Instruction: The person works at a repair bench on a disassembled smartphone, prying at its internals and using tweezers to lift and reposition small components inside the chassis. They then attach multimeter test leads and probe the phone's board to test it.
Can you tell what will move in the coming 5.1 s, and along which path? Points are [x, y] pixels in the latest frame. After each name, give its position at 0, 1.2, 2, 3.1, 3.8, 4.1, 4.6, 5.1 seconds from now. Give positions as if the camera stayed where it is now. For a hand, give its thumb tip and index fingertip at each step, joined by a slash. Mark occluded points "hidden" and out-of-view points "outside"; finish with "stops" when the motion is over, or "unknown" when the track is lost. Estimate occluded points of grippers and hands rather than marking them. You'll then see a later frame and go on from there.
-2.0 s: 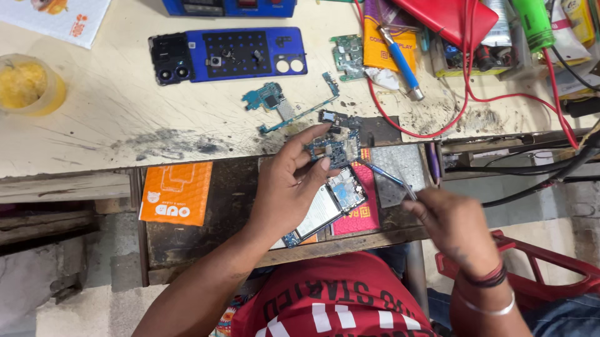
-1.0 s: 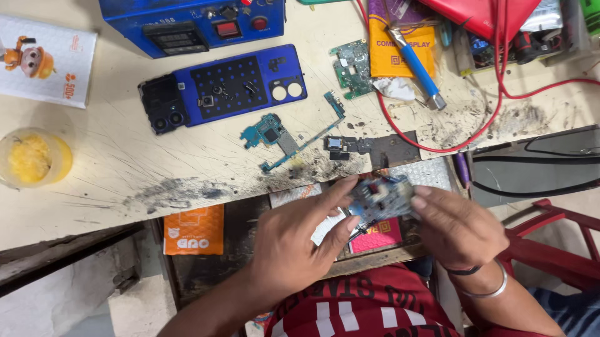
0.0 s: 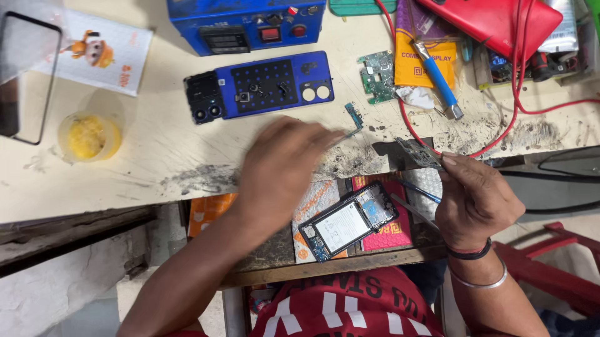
blue phone motherboard: [419, 154] [373, 143] [363, 157] [362, 143] stops
wooden drawer with tools: hidden hidden hidden hidden [94, 221] [101, 220] [61, 211] [53, 253]
left hand: [318, 147]/[339, 131] [312, 140]/[313, 129] [349, 179]/[340, 154] [336, 154]/[336, 129] [15, 206]/[8, 199] [9, 204]/[14, 193] [7, 194]/outside [46, 279]/[8, 303]
right hand: [444, 161]/[450, 163] [405, 160]/[389, 146] [388, 171]/[382, 155] [390, 162]/[382, 140] [387, 184]/[383, 158] [386, 184]/[383, 157] [387, 176]/[385, 154] [401, 168]/[399, 149]

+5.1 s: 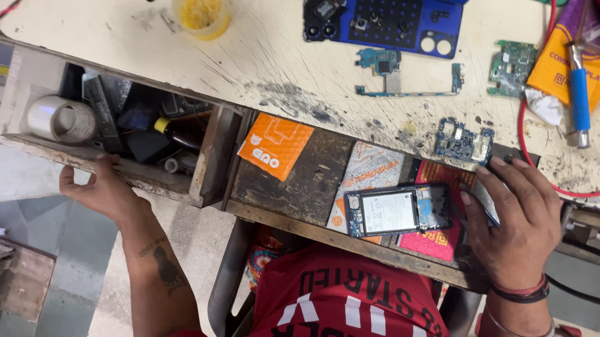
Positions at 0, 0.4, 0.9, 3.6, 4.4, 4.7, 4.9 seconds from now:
wooden drawer with tools: [117, 126] [159, 133] stops
orange and gray multimeter: hidden hidden hidden hidden [432, 197] [534, 204] outside
red test lead: hidden hidden hidden [210, 166] [254, 178] [373, 211] [391, 203]
black test lead: hidden hidden hidden hidden [286, 114] [352, 164] [361, 149]
left hand: [98, 149]/[60, 155] [90, 170]/[35, 168] [203, 101]/[200, 65] [280, 170]/[316, 209] [405, 252]/[463, 245] [337, 203]/[348, 150] [316, 171]/[335, 148]
right hand: [469, 193]/[481, 171] [462, 196]/[475, 171] [443, 193]/[456, 167] [430, 192]/[457, 149] [461, 273]/[440, 198] [564, 287]/[517, 202] outside/[576, 211]

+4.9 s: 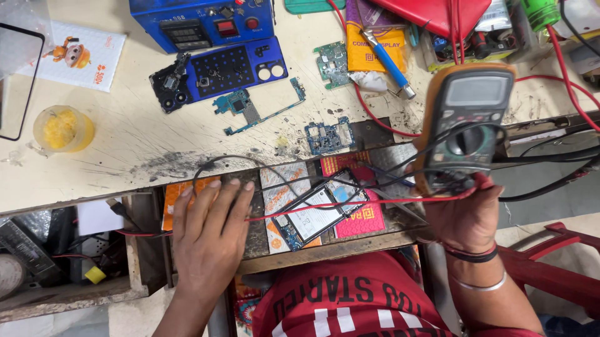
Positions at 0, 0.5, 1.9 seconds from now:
orange and gray multimeter: [465, 131] [518, 71] [434, 57]
red test lead: [323, 207] [330, 172] [310, 160]
black test lead: [277, 175] [289, 116] [294, 128]
left hand: [245, 213]/[247, 187] [239, 209]/[238, 187] [232, 198]/[238, 181]
right hand: [503, 186]/[455, 145] [542, 131]/[513, 113] [461, 105]/[513, 68]

